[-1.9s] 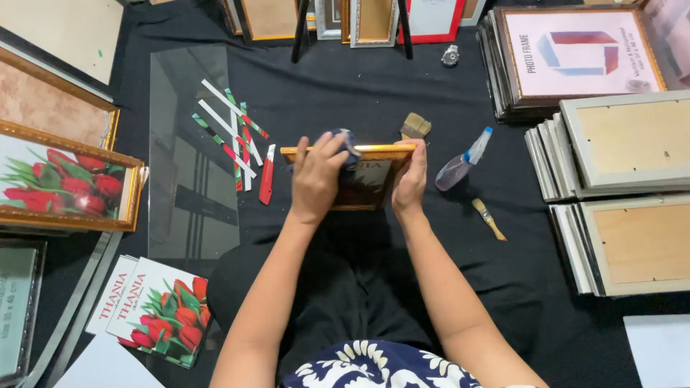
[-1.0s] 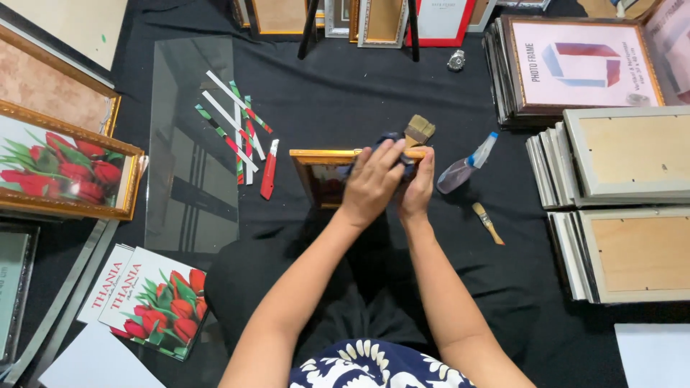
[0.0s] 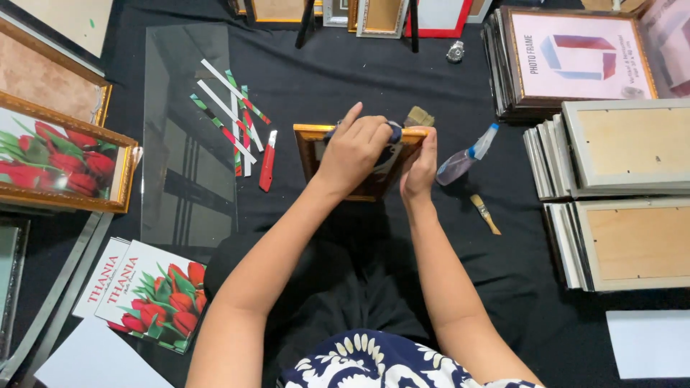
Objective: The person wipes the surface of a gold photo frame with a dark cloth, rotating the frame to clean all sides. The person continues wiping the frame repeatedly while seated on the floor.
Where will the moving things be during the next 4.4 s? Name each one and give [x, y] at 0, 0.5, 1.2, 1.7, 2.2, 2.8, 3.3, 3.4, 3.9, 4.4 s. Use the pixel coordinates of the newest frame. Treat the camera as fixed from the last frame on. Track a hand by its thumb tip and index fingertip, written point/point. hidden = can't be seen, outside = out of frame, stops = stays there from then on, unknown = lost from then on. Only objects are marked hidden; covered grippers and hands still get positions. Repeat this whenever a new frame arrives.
dark blue cloth: [379, 140] [317, 129] [333, 136] [389, 132] [344, 131] [388, 131] [353, 135] [390, 135] [323, 132] [389, 146]
left hand: [392, 134]/[385, 130] [320, 125]/[322, 123] [331, 134]/[335, 130] [412, 136]/[412, 134] [353, 134]/[350, 131] [430, 140]/[430, 135] [373, 142]/[375, 135] [407, 141]/[408, 134] [334, 137]/[338, 131] [396, 169]/[395, 134]
right hand: [434, 134]/[410, 134] [432, 132]/[411, 133] [431, 135]/[410, 136] [433, 135]/[411, 137] [435, 136]/[410, 134] [430, 140]/[408, 135] [433, 138]/[410, 134] [434, 136]/[410, 132] [432, 138]/[410, 137] [408, 165]/[402, 144]

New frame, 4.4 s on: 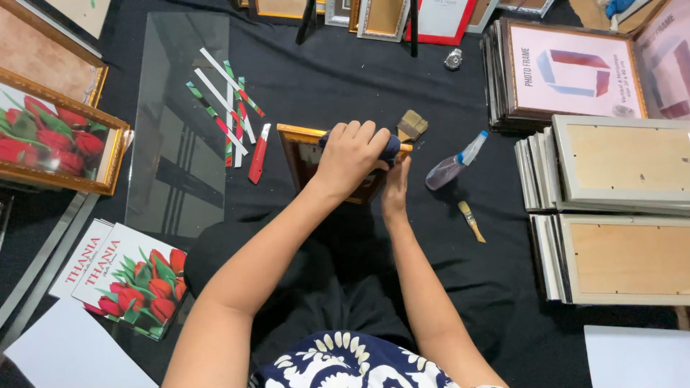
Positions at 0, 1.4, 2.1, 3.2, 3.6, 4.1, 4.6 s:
dark blue cloth: [375, 145] [276, 141] [271, 141] [372, 153] [342, 149] [281, 143] [337, 154]
left hand: [382, 169]/[382, 134] [282, 144]/[265, 128] [276, 147]/[275, 134] [382, 155]/[386, 141] [370, 156]/[366, 140] [284, 144]/[282, 132] [346, 152]/[353, 142]
right hand: [394, 166]/[389, 146] [424, 154]/[424, 154] stops

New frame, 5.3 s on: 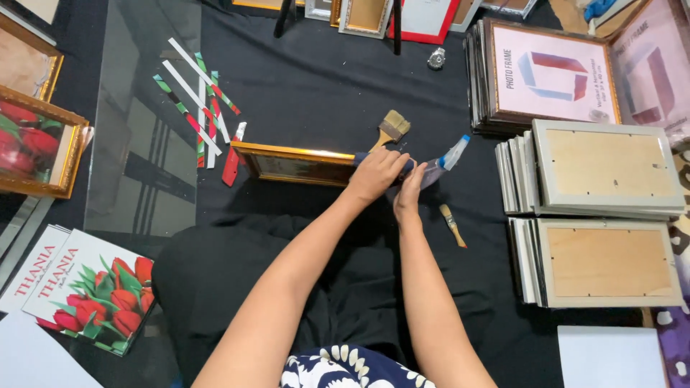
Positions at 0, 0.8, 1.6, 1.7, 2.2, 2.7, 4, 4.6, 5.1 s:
gold photo frame with tulip insert: [321, 166] [318, 167] [316, 167] [318, 169] [342, 141] [331, 139] [322, 145] stops
dark blue cloth: [386, 163] [288, 150] [310, 155] [338, 158] [324, 120] [277, 137] [276, 101] [290, 106] [338, 121]
left hand: [403, 160]/[408, 155] [304, 152]/[309, 141] [329, 169]/[329, 146] [353, 175]/[355, 151] [341, 131]/[335, 109] [284, 131]/[279, 116] [286, 96]/[273, 81] [304, 105]/[288, 93] [362, 120]/[349, 107]
right hand: [423, 164]/[407, 151] [413, 161]/[394, 148] [406, 168]/[391, 160] [409, 164]/[395, 159] [448, 138]/[437, 129] [415, 111]/[393, 106] [400, 116]/[376, 123] [382, 115]/[380, 105] [395, 127]/[381, 113]

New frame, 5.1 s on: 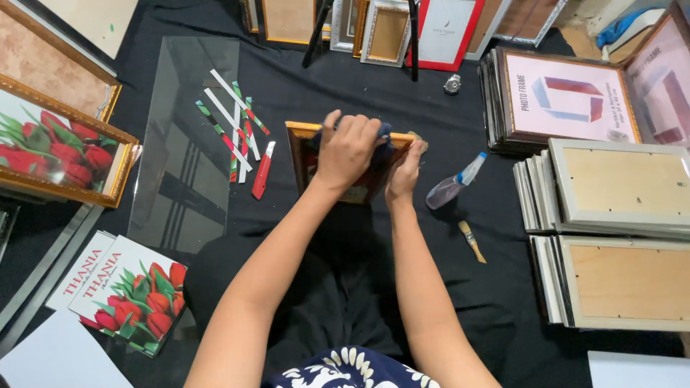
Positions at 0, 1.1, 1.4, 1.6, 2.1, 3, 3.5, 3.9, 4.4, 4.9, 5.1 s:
gold photo frame with tulip insert: [346, 162] [352, 162] [347, 160] [350, 165] [327, 149] [347, 181] stops
dark blue cloth: [364, 138] [369, 137] [338, 132] [382, 146] [324, 115] [280, 176] [331, 164] [296, 163] [314, 168] [396, 177] [381, 178]
left hand: [386, 137]/[374, 126] [386, 142]/[385, 128] [357, 138]/[347, 119] [414, 159]/[407, 135] [345, 130]/[332, 103] [283, 163]/[272, 152] [345, 164]/[347, 157] [297, 163]/[299, 152] [313, 165]/[321, 158] [413, 177]/[416, 172] [395, 178]/[396, 173]
right hand: [415, 144]/[402, 132] [417, 147]/[401, 135] [412, 147]/[394, 135] [418, 153]/[400, 140] [419, 180]/[425, 184] [423, 167]/[425, 171] [423, 168]/[424, 172] [420, 170]/[423, 173] [418, 169]/[421, 172] [445, 176]/[424, 172] [442, 179]/[420, 176]

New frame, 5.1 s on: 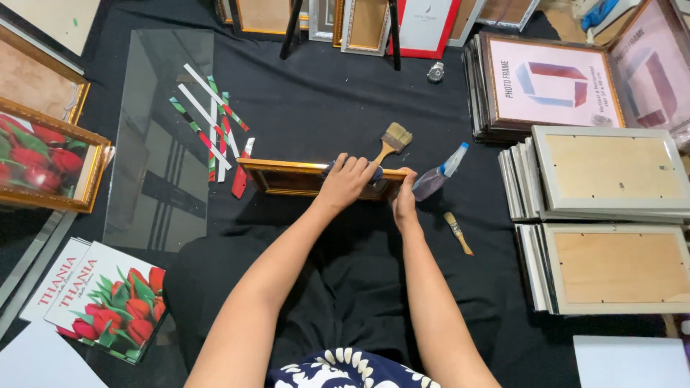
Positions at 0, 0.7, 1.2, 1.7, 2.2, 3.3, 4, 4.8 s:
dark blue cloth: [356, 172] [372, 168] [352, 165] [302, 162] [307, 162] [372, 170] [368, 168] [258, 159]
left hand: [369, 171]/[371, 166] [396, 178]/[412, 164] [372, 174]/[396, 165] [318, 171]/[321, 146] [329, 172]/[324, 154] [390, 174]/[382, 163] [396, 168]/[388, 165] [280, 164]/[279, 148]

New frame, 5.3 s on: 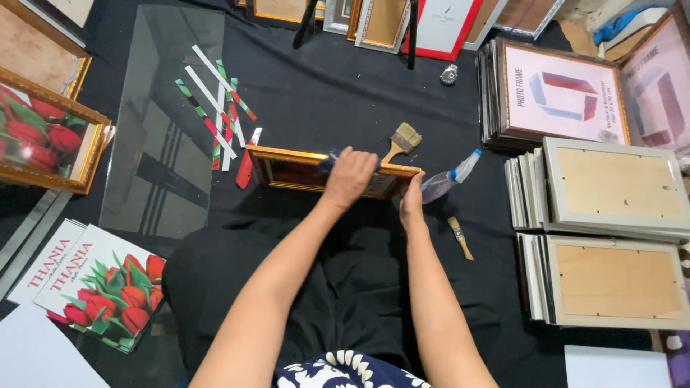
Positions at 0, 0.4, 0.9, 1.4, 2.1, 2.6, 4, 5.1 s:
gold photo frame with tulip insert: [332, 174] [331, 175] [349, 166] [357, 148] [335, 152] [335, 150] [329, 154] [325, 157]
dark blue cloth: [343, 163] [356, 167] [343, 150] [304, 150] [269, 141] [323, 112] [362, 121] [367, 124]
left hand: [377, 164]/[376, 154] [373, 171]/[369, 162] [357, 164]/[354, 143] [313, 146]/[303, 134] [265, 149]/[254, 139] [368, 132]/[357, 96] [410, 132]/[402, 117] [371, 148]/[372, 112]
right hand: [423, 169]/[415, 166] [425, 172]/[414, 167] [446, 180]/[434, 181] [433, 131]/[417, 120] [401, 133]/[396, 114] [400, 127]/[397, 111] [400, 131]/[381, 121] [396, 133]/[371, 128]

